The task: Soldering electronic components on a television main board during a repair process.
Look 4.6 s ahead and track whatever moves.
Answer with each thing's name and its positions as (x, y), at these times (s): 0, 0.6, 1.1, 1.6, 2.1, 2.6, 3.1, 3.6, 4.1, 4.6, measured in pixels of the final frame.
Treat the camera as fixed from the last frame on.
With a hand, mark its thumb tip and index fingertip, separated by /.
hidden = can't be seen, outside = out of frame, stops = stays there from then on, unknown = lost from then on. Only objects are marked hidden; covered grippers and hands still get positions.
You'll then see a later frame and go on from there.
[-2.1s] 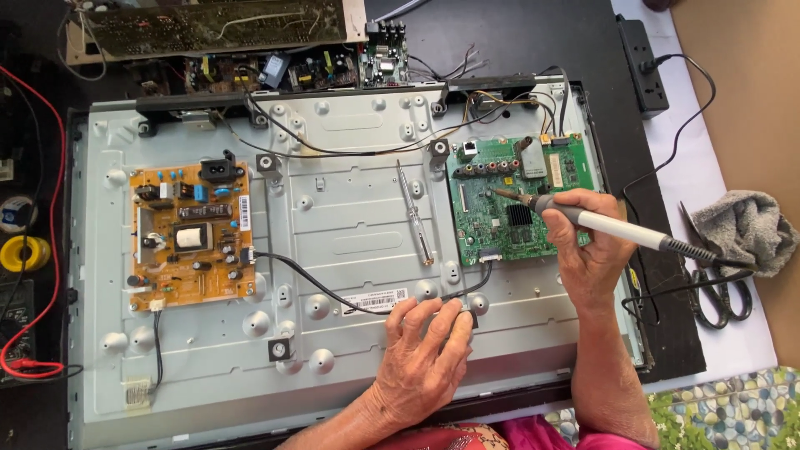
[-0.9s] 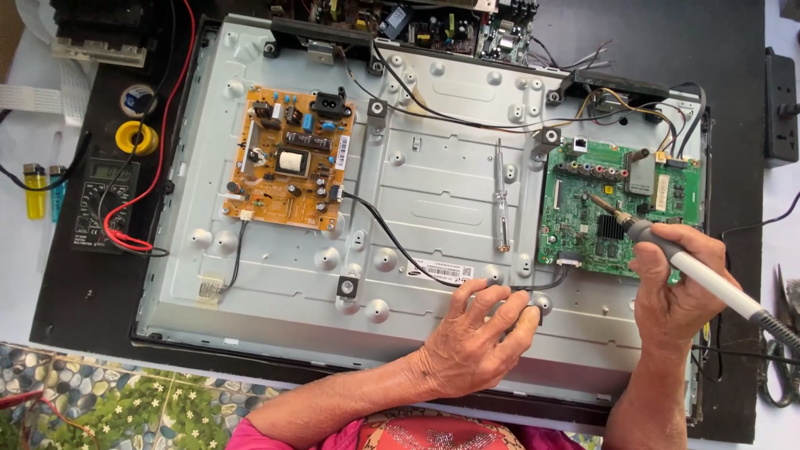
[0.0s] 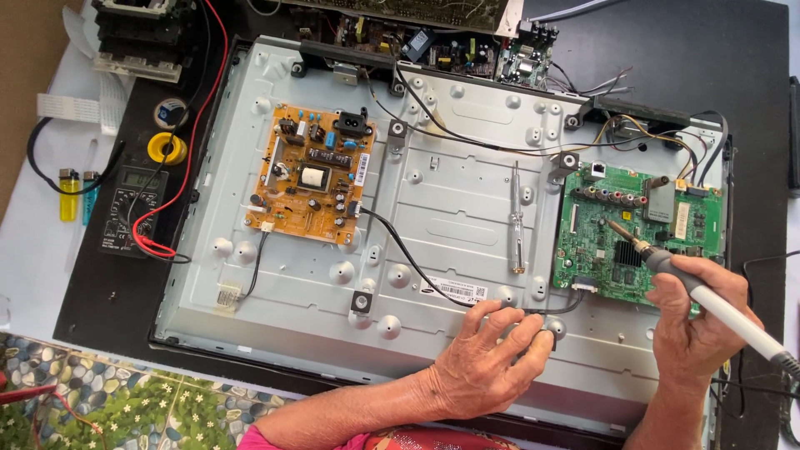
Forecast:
white and gray soldering iron: (698, 290) (708, 300) (701, 290) (717, 270) (708, 269) (697, 268) (695, 264) stops
right hand: (666, 281)/(684, 259) (691, 268)/(684, 264) (713, 290)/(691, 269) (741, 282)/(725, 259) (732, 280)/(717, 255) (728, 275)/(710, 255) (721, 275)/(710, 254) stops

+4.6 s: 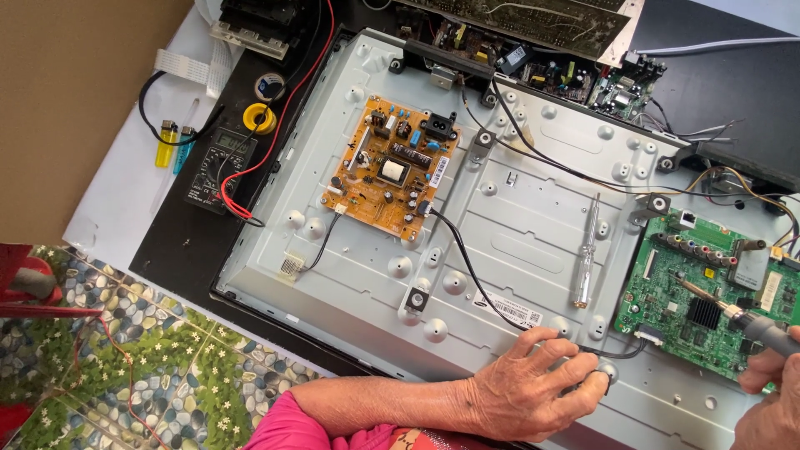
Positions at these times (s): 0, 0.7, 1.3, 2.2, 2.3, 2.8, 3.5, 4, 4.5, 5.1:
white and gray soldering iron: (772, 337) (775, 340) (777, 342) (792, 353) (791, 352) outside outside (795, 389) (796, 393) (781, 390)
left hand: (574, 388)/(599, 378) (575, 391)/(599, 379) (573, 394)/(596, 381) (574, 396)/(598, 382) (576, 395)/(598, 381) (585, 400)/(607, 382) (586, 399)/(607, 384) (590, 401)/(608, 385) stops
right hand: outside/(791, 331) outside/(790, 332) outside/(793, 333) outside outside/(799, 334) outside outside/(795, 342) (748, 352)/(763, 336) (752, 357)/(769, 342) (734, 351)/(751, 334)

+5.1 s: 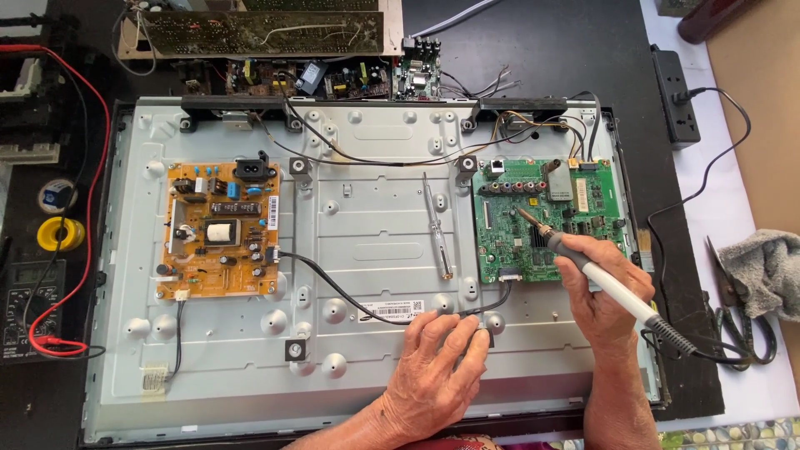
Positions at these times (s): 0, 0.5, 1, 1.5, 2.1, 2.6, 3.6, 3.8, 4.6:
white and gray soldering iron: (600, 275) (596, 281) (596, 281) (604, 279) (613, 281) (609, 280) (615, 288) (613, 286) (631, 298)
left hand: (478, 359)/(483, 337) (477, 358)/(484, 337) (479, 357)/(484, 337) (479, 357)/(484, 337) (475, 360)/(483, 338) (448, 449)/(439, 417) (467, 376)/(464, 347) (459, 372)/(457, 350) (459, 366)/(458, 345)
right hand: (561, 259)/(567, 240) (557, 263)/(566, 244) (554, 262)/(563, 243) (563, 258)/(573, 241) (576, 263)/(585, 247) (568, 263)/(575, 246) (573, 265)/(579, 251) (575, 266)/(580, 252) (586, 269)/(588, 258)

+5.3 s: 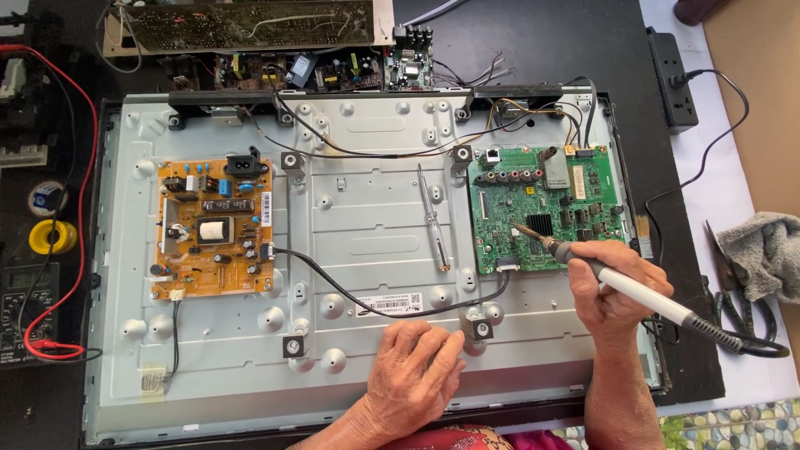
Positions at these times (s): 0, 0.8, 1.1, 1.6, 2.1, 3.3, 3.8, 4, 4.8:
white and gray soldering iron: (621, 283) (600, 293) (598, 287) (595, 282) (598, 287) (605, 292) (629, 299) (628, 298) (619, 297)
left hand: (459, 356)/(458, 336) (459, 359)/(457, 338) (452, 358)/(454, 339) (452, 357)/(452, 338) (452, 356)/(451, 338) (458, 355)/(459, 336) (475, 340)/(475, 318) (480, 339)/(479, 314) (485, 327)/(488, 314)
right hand: (577, 256)/(578, 247) (562, 268)/(567, 254) (560, 267)/(567, 250) (556, 264)/(566, 244) (562, 267)/(569, 249) (571, 263)/(573, 257) (590, 267)/(587, 261) (591, 269)/(586, 262) (581, 270)/(576, 264)

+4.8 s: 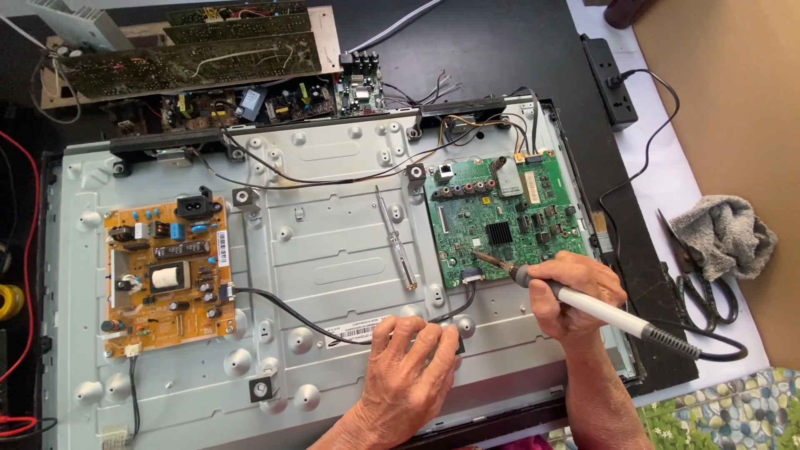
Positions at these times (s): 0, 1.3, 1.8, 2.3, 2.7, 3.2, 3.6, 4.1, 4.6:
white and gray soldering iron: (575, 299) (635, 284) (673, 290) (634, 273) (631, 277) (629, 284) (603, 291) (611, 292) (614, 292)
right hand: (536, 277)/(533, 270) (596, 259)/(593, 252) (631, 261)/(627, 256) (595, 245)/(589, 248) (590, 247)/(583, 247) (591, 250)/(588, 251) (573, 253)/(571, 258) stops

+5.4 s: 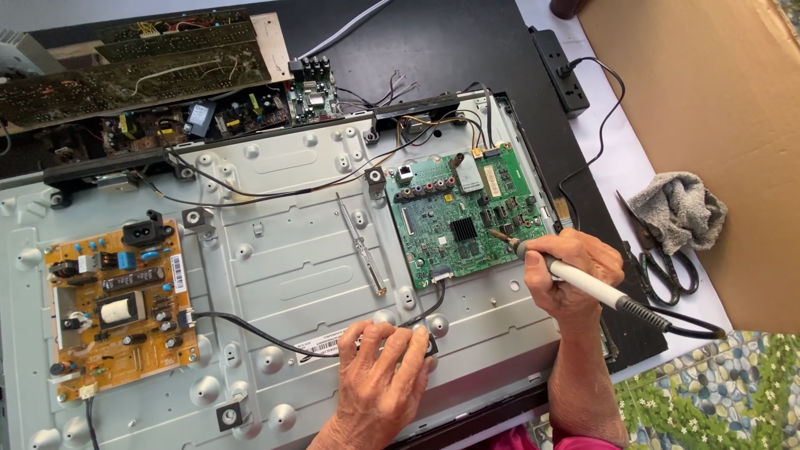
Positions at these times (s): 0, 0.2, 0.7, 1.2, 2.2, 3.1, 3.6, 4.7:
white and gray soldering iron: (569, 275) (573, 274) (585, 270) (632, 272) (606, 245) (596, 203) (610, 207) (612, 209)
right hand: (535, 245)/(533, 246) (534, 244)/(534, 245) (545, 242)/(541, 245) (591, 240)/(586, 241) (573, 222)/(570, 219) (565, 186)/(561, 187) (582, 193)/(575, 196) (581, 196)/(574, 200)

